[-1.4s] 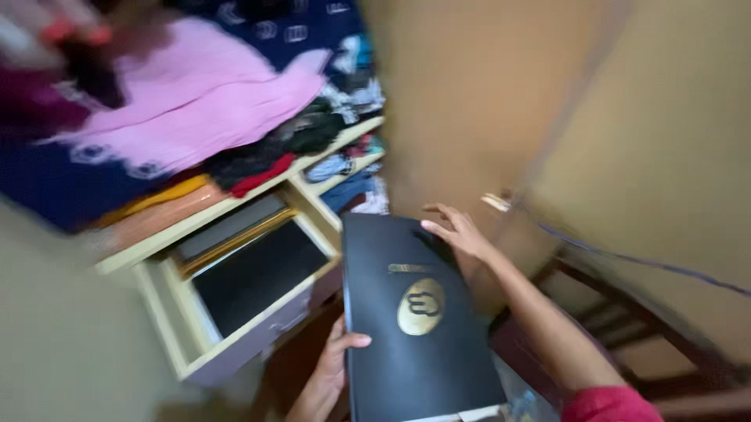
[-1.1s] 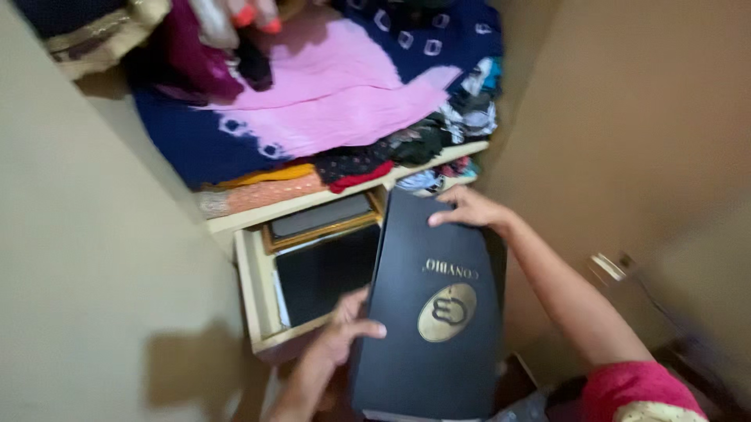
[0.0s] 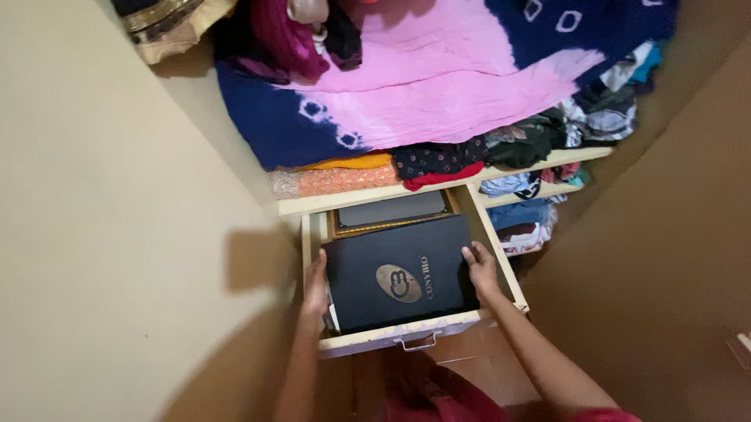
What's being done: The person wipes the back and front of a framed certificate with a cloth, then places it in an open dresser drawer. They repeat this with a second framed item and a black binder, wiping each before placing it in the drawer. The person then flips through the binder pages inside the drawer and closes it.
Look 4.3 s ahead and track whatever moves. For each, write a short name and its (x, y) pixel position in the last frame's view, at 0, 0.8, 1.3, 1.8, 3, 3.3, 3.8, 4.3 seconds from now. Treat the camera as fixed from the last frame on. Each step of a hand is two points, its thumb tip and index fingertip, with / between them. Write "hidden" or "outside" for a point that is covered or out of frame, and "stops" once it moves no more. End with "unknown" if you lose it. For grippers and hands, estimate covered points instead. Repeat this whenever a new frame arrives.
black binder with gold logo: (399, 275) (426, 299) (413, 275) (410, 256) (405, 255) (405, 264) (401, 276) (396, 272)
left hand: (326, 251)/(330, 251) (355, 312)/(347, 297) (337, 246)/(324, 251) (364, 265)/(337, 264) (361, 266)/(325, 239) (345, 256)/(341, 252) (324, 249)/(343, 253) (331, 259)/(338, 263)
right hand: (462, 248)/(463, 242) (500, 290)/(501, 280) (476, 243)/(482, 232) (474, 232)/(476, 218) (471, 235)/(470, 222) (472, 242)/(469, 225) (439, 257)/(454, 219) (456, 281)/(468, 282)

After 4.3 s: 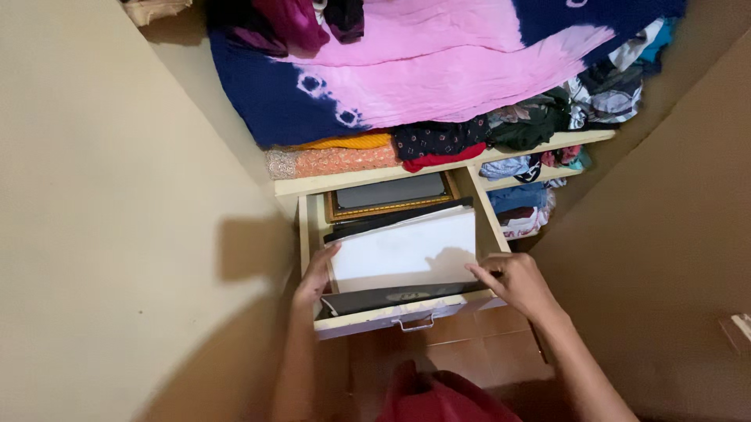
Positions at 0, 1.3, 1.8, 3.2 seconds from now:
black binder with gold logo: (405, 258) (411, 270) stops
left hand: (337, 244)/(342, 249) (337, 259)/(348, 266) (337, 256)/(352, 259) (336, 256)/(349, 258)
right hand: (469, 265)/(481, 267) (442, 263)/(437, 248) (440, 292)/(434, 280) (434, 280)/(435, 264)

